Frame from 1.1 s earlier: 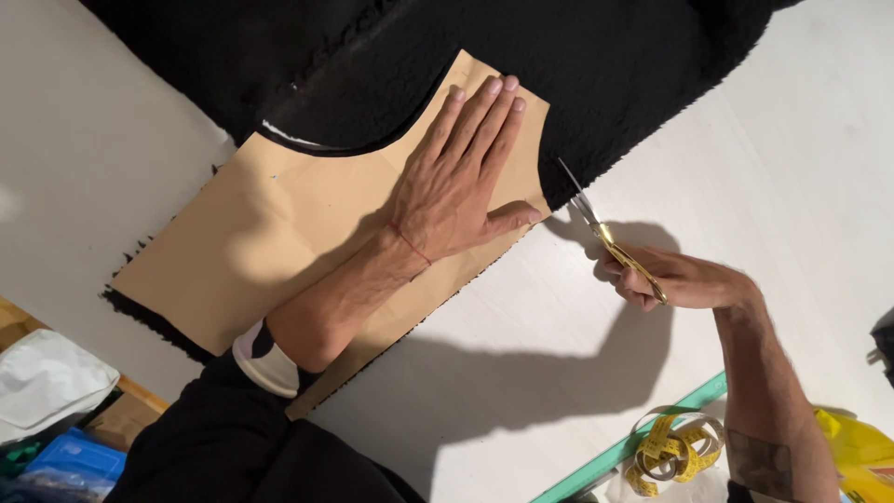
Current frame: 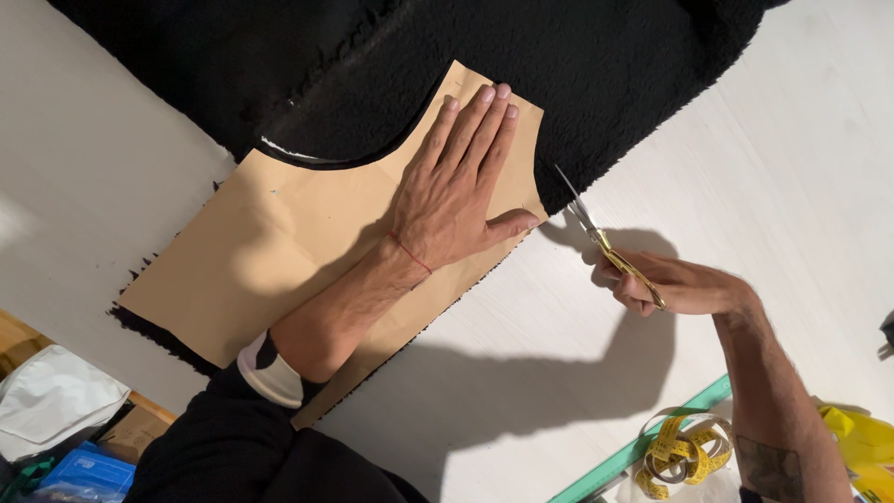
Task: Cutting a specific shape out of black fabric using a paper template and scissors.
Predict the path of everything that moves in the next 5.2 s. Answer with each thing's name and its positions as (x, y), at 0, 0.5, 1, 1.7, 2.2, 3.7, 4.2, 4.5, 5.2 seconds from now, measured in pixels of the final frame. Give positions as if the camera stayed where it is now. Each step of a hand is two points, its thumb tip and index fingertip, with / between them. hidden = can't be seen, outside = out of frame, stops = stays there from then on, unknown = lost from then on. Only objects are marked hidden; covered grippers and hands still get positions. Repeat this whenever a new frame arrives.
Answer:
gold-handled scissors: (598, 236) (594, 235) (595, 240) (591, 230) (591, 231) (568, 236) (555, 234) (546, 238) (544, 215)
left hand: (543, 224)/(505, 108) (543, 225)/(507, 108) (543, 226)/(509, 110) (544, 226)/(506, 110) (544, 228)/(503, 114) (530, 211)/(508, 125) (520, 206)/(508, 128) stops
right hand: (619, 278)/(597, 274) (612, 281)/(591, 271) (619, 282)/(597, 274) (615, 273)/(592, 271) (614, 276)/(594, 284) (581, 275)/(560, 283) (567, 267)/(545, 282) (547, 268)/(528, 281) (543, 246)/(504, 253)

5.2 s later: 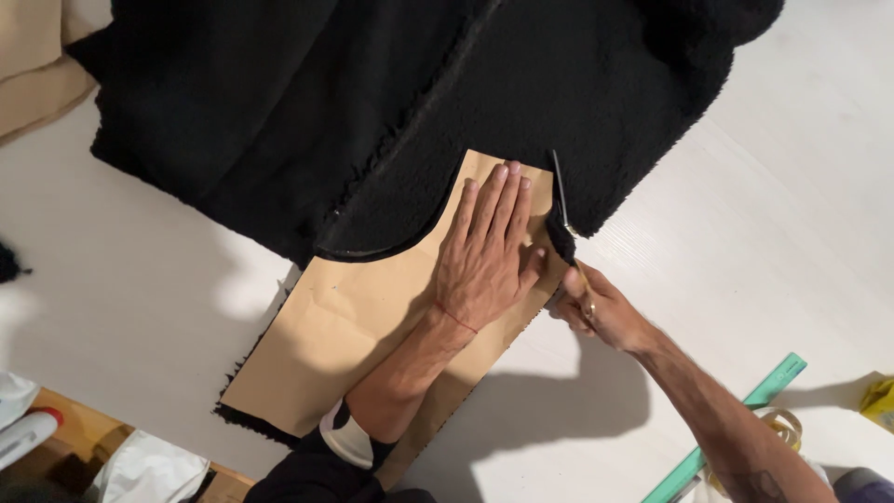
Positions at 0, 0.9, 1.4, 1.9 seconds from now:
gold-handled scissors: (571, 240) (561, 230) (565, 230) (601, 226)
right hand: (577, 272)/(542, 282) (566, 265)/(537, 282) (571, 261)/(544, 283) (633, 246)/(598, 270)

